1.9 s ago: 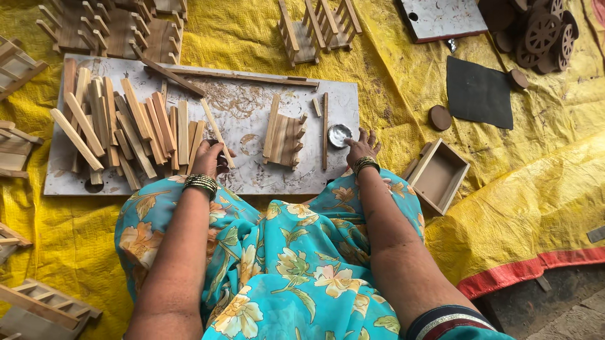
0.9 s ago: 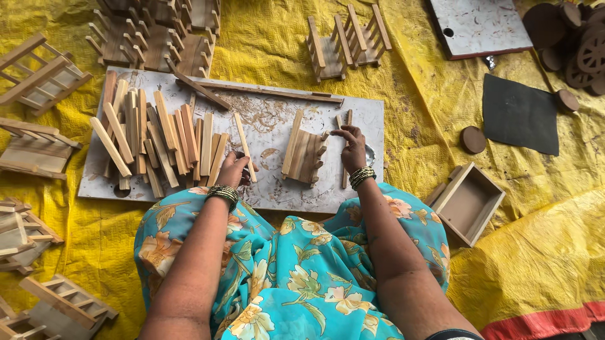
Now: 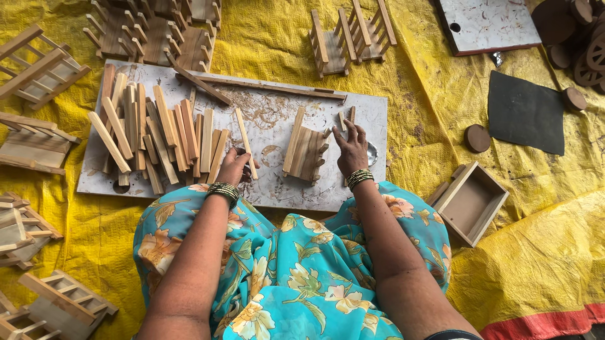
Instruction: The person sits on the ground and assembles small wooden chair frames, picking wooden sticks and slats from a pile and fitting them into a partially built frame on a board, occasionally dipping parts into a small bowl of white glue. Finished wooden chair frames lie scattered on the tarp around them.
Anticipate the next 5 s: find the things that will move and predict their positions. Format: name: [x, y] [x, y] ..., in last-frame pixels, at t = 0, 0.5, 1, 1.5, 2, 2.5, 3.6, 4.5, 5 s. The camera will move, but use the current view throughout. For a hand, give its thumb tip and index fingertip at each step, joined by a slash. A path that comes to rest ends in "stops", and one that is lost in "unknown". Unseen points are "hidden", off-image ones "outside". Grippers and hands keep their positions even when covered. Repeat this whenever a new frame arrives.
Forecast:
right hand: [347, 149]/[330, 123] [348, 147]/[325, 130] [349, 149]/[329, 129] [346, 147]/[328, 130] [347, 150]/[330, 136] [343, 154]/[321, 140] [344, 153]/[329, 137] [344, 164]/[327, 148] [388, 155]/[378, 135]

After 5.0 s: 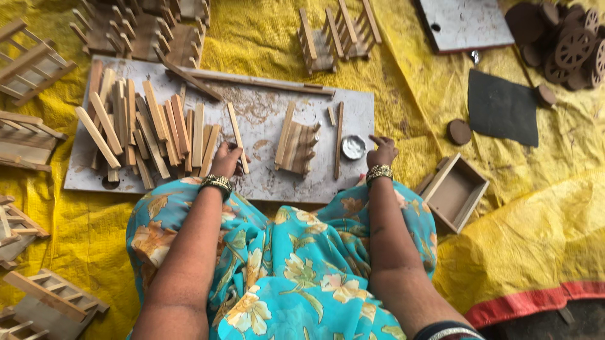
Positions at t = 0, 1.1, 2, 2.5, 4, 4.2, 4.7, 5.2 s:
right hand: [375, 146]/[366, 128] [360, 149]/[351, 135] [335, 160]/[311, 150] [337, 160]/[319, 151] [364, 154]/[350, 137] [361, 156]/[359, 135] [335, 170]/[310, 161] [330, 169]/[302, 161]

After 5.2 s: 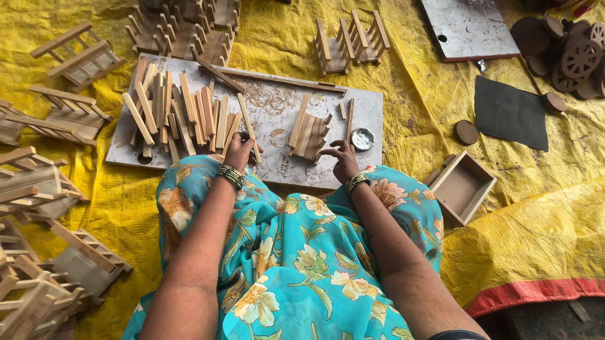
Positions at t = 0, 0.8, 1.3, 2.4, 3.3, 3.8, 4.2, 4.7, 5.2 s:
light wooden slat: [250, 127] [250, 128] [251, 130] [258, 131] [293, 117] [310, 117] [310, 128] stops
left hand: [257, 129]/[255, 131] [258, 131]/[257, 131] [260, 133]/[259, 133] [265, 142]/[262, 137] [293, 128]/[287, 123] [314, 128]/[304, 122] [312, 139]/[304, 131] stops
right hand: [339, 157]/[314, 147] [336, 163]/[314, 147] [337, 161]/[314, 145] [382, 140]/[371, 120] [363, 115]/[361, 100] [362, 113]/[361, 98] [362, 114]/[363, 101] stops

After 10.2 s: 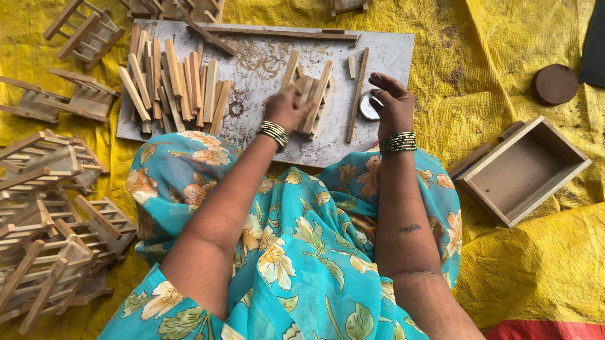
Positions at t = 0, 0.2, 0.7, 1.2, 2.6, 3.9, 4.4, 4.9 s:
light wooden slat: [319, 97] [319, 97] [319, 97] [319, 97] [333, 92] outside outside outside
small wooden chair frame with railings: [305, 99] [305, 99] [305, 99] [305, 99] [317, 98] [2, 132] outside outside
left hand: [315, 104]/[301, 98] [270, 82]/[262, 85] [259, 91]/[273, 97] [288, 89]/[295, 103] [316, 109]/[318, 99] [61, 155]/[49, 148] outside outside
right hand: [373, 89]/[374, 69] [371, 89]/[373, 69] [346, 110]/[347, 79] [335, 125]/[339, 90] [348, 123]/[350, 91] [367, 80]/[363, 47] [374, 83]/[371, 52] [380, 80]/[379, 51]

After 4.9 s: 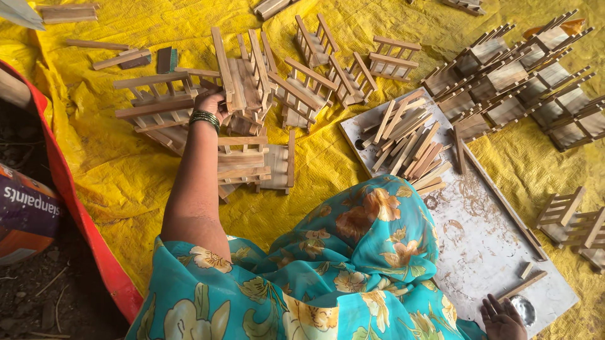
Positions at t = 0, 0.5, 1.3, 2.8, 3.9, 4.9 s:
light wooden slat: [259, 61] [255, 62] [257, 61] hidden [255, 48] [252, 63]
left hand: [233, 79]/[232, 74] [231, 85]/[231, 80] [230, 79]/[231, 75] [224, 70]/[199, 56] [253, 99]/[250, 99] [233, 100]/[234, 104]
right hand: [492, 306]/[505, 285] [495, 309]/[504, 288] [497, 306]/[503, 287] [492, 297]/[495, 282] [492, 291]/[500, 273] [492, 295]/[498, 278]

